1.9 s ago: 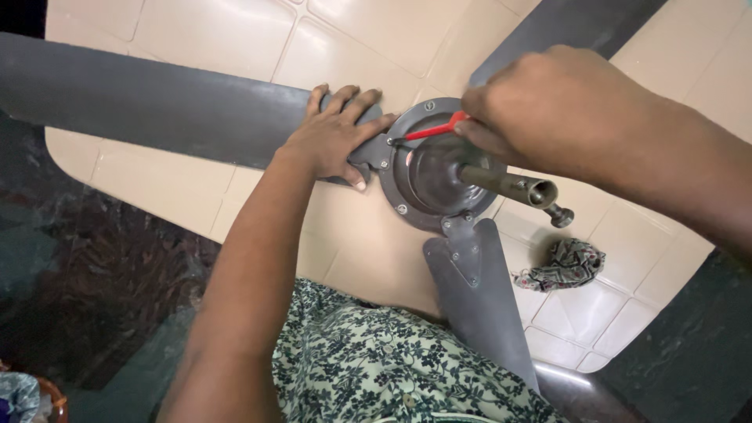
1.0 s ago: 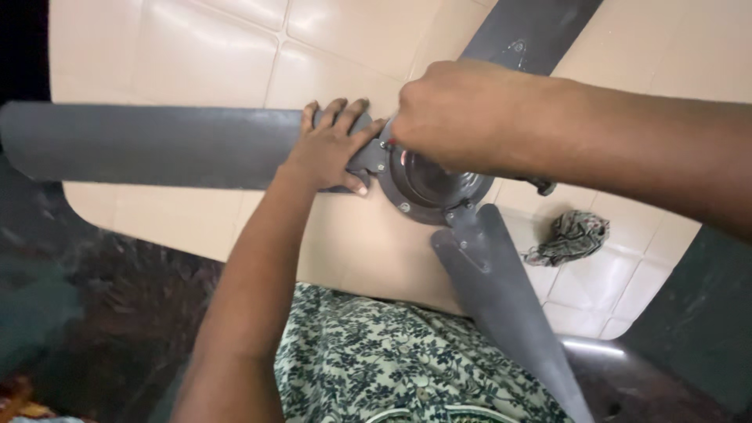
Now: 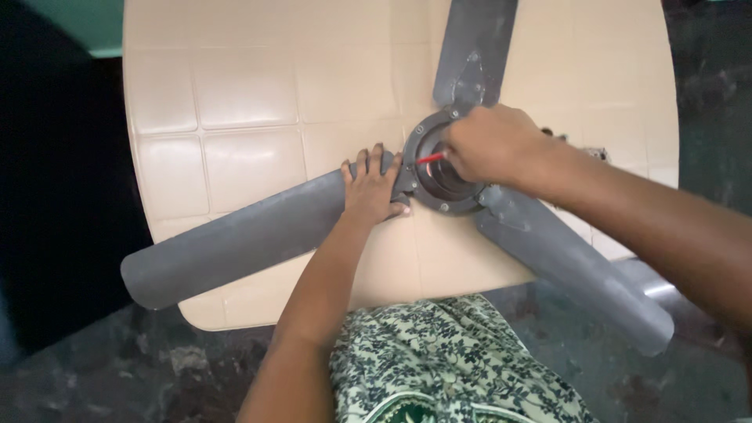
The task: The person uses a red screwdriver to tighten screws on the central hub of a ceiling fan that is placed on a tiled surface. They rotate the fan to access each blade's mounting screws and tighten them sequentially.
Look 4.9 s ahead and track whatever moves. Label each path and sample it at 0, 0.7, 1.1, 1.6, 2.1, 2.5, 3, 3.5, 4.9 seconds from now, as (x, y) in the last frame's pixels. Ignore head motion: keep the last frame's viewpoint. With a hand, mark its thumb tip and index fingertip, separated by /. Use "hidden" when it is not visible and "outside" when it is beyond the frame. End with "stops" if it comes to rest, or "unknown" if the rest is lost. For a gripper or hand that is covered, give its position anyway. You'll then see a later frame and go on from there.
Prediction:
red screwdriver: (439, 156) (464, 194) (462, 196) (459, 193) (451, 191) (454, 193) (455, 194) (448, 190) (445, 186)
right hand: (456, 156)/(459, 150) (483, 203)/(495, 201) (477, 206)/(489, 207) (471, 204)/(484, 209) (462, 198)/(479, 206) (466, 203)/(481, 208) (464, 205)/(478, 209) (461, 212)/(462, 192) (472, 199)/(472, 192)

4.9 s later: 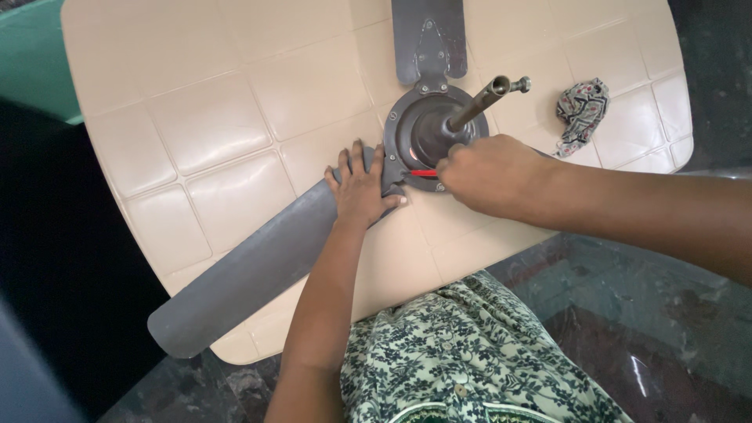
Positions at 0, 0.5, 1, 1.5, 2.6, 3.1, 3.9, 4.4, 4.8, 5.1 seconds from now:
red screwdriver: (434, 174) (439, 177) (420, 173) (414, 171) (552, 182) (561, 167) (552, 177) (508, 170) (518, 171) (526, 172)
left hand: (404, 205)/(379, 146) (403, 205)/(380, 142) (402, 206)/(379, 145) (399, 205)/(376, 145) (453, 181)/(405, 116) (447, 178)/(394, 123) (450, 180)/(395, 124) (451, 178)/(394, 126) (450, 183)/(395, 128) (447, 185)/(396, 129)
right hand: (465, 181)/(464, 173) (473, 188)/(473, 179) (452, 177)/(460, 172) (434, 168)/(436, 163) (565, 197)/(566, 175) (568, 179)/(578, 172) (562, 186)/(571, 181) (541, 186)/(542, 184) (513, 177)/(510, 169) (514, 170)/(510, 160)

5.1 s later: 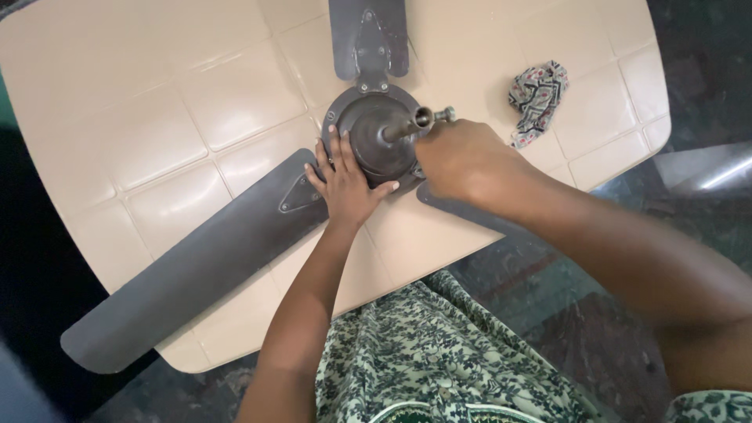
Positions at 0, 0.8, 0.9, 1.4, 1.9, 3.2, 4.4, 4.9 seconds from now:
red screwdriver: (461, 172) (481, 173) (494, 169) (483, 158) (456, 150) (455, 152) (466, 149) (455, 144)
right hand: (443, 172)/(442, 162) (484, 180)/(496, 173) (496, 182)/(505, 171) (525, 166)/(496, 153) (490, 162)/(492, 158) (487, 166)/(493, 159) (478, 159)/(501, 148) (463, 142)/(485, 132)

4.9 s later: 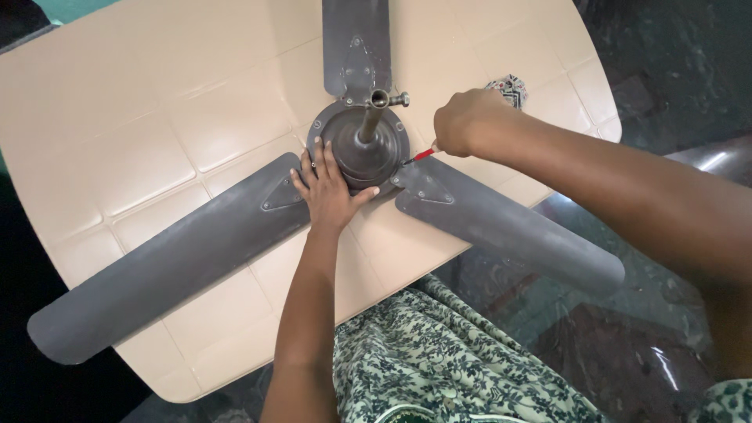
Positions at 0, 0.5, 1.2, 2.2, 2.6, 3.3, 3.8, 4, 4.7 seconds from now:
red screwdriver: (429, 152) (439, 157) (454, 164) (456, 150) (461, 156) (430, 169) (445, 145) (445, 150) (449, 182)
grey three-blade ceiling fan: (360, 150) (360, 150) (358, 149) (365, 149) (366, 152) (365, 153) (363, 149) (365, 152) (377, 160)
left hand: (380, 193)/(324, 143) (381, 193)/(326, 143) (380, 191)/(324, 145) (387, 191)/(332, 144) (386, 193)/(335, 143) (385, 193)/(335, 140) (382, 189)/(330, 140) (382, 193)/(333, 140) (416, 171)/(384, 127)
right hand: (436, 149)/(456, 139) (437, 172)/(449, 169) (459, 182)/(485, 169) (465, 148)/(490, 155) (470, 162)/(487, 159) (460, 173)/(463, 166) (451, 142)/(473, 145) (452, 145)/(466, 143) (488, 189)/(489, 182)

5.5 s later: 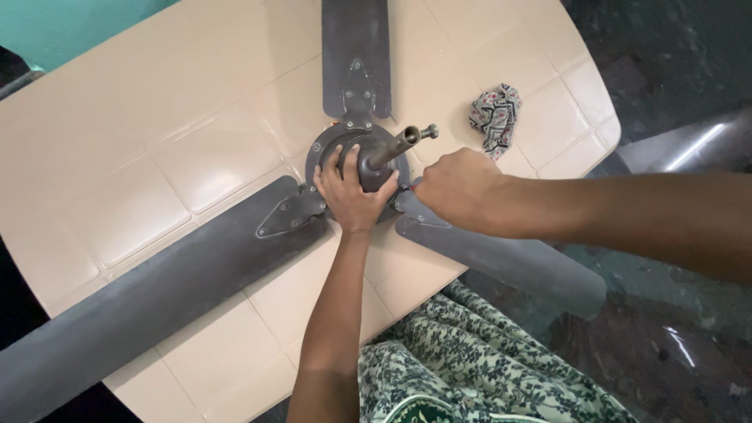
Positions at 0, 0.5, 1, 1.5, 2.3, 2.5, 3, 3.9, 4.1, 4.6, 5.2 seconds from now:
red screwdriver: (411, 187) (437, 181) (444, 194) (443, 192) (445, 191) (445, 190) (420, 188) (425, 182) (413, 189) (447, 187) (425, 201)
left hand: (396, 175)/(355, 148) (394, 172)/(354, 147) (386, 158)/(344, 132) (385, 156)/(342, 134) (385, 158)/(340, 136) (385, 158)/(340, 136) (386, 159)/(342, 138) (389, 163)/(348, 142) stops
right hand: (447, 201)/(446, 200) (452, 192)/(464, 182) (468, 207)/(464, 192) (482, 204)/(455, 186) (467, 202)/(459, 190) (468, 201)/(459, 189) (450, 193)/(450, 183) (454, 189)/(457, 184) (445, 198)/(450, 189) (446, 187)/(455, 196) (466, 212)/(452, 199)

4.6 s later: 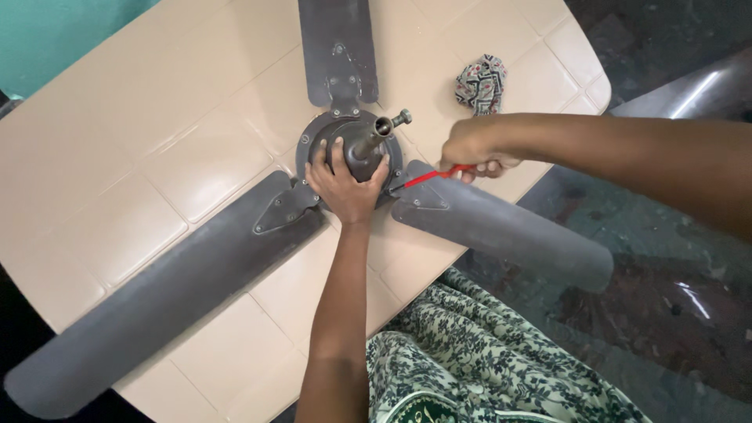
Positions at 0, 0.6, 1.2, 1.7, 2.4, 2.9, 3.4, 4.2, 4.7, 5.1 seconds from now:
red screwdriver: (439, 174) (416, 191) (432, 189) (432, 187) (432, 170) (438, 163) (408, 182) hidden hidden (398, 186)
right hand: (438, 174)/(450, 182) (459, 199)/(444, 186) (453, 199)/(449, 183) (447, 198)/(450, 184) (444, 172)/(441, 170) (453, 160)/(444, 156) (442, 185)/(445, 177) (412, 195)/(421, 195) (415, 192)/(415, 188) (426, 195)/(425, 186)

